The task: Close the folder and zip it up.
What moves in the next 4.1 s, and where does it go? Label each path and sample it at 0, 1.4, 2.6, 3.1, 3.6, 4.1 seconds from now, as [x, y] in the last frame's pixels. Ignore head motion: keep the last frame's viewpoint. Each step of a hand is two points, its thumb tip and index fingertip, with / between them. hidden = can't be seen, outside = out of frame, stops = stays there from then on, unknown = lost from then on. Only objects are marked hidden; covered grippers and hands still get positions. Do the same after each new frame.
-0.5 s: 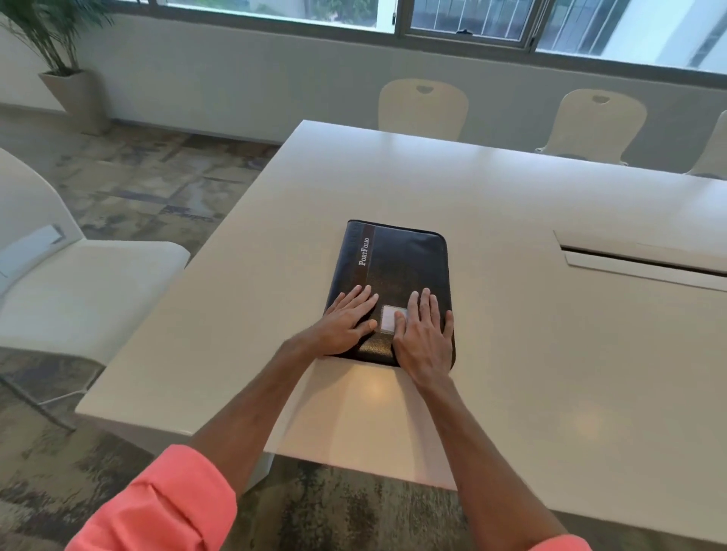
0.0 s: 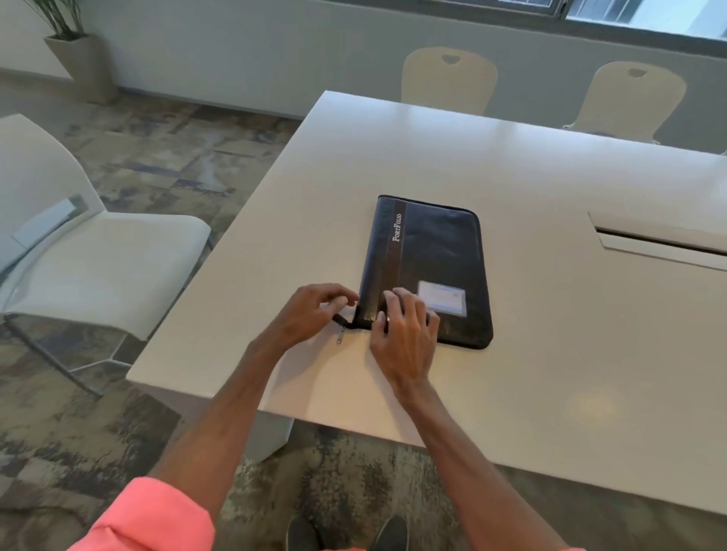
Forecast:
left hand: [340, 301]/[356, 298] [338, 325]/[355, 309] [454, 346]/[469, 314] [464, 344]/[474, 312] [465, 337]/[475, 307] [468, 343]/[478, 311]
right hand: [382, 315]/[388, 298] [376, 331]/[378, 339] [480, 351]/[488, 362] [495, 345]/[503, 353] [505, 315]/[513, 324] [499, 276]/[505, 283]

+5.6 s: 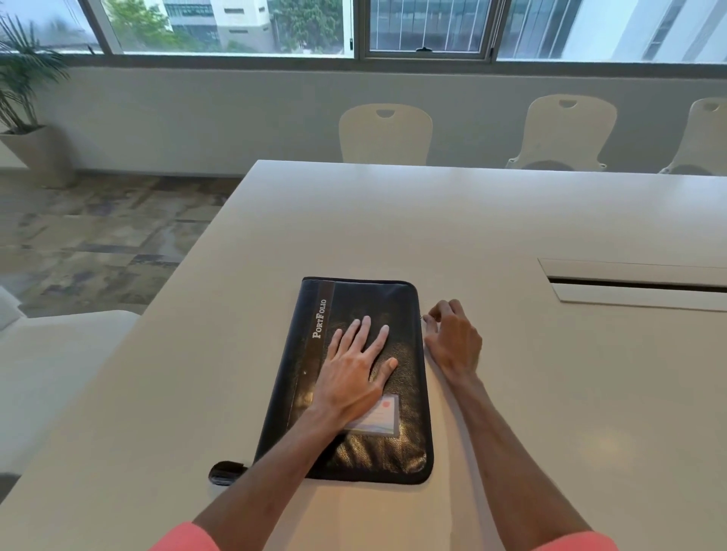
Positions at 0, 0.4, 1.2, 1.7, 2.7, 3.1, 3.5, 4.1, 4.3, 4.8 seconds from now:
left hand: [393, 358]/[383, 321] [393, 358]/[383, 323] [395, 282]/[394, 278] [401, 285]/[402, 284] [341, 304]/[299, 285] [341, 303]/[299, 284] [340, 303]/[298, 285] [340, 303]/[298, 286] [340, 303]/[298, 286] [327, 343]/[309, 312]
right hand: [429, 316]/[435, 318] [420, 295]/[426, 298] [420, 296]/[426, 298] [421, 289]/[426, 292] [373, 275]/[377, 275] [343, 272]/[346, 273] [323, 270]/[324, 270] [310, 268]/[311, 269] [345, 273]/[318, 248] [370, 355]/[387, 326]

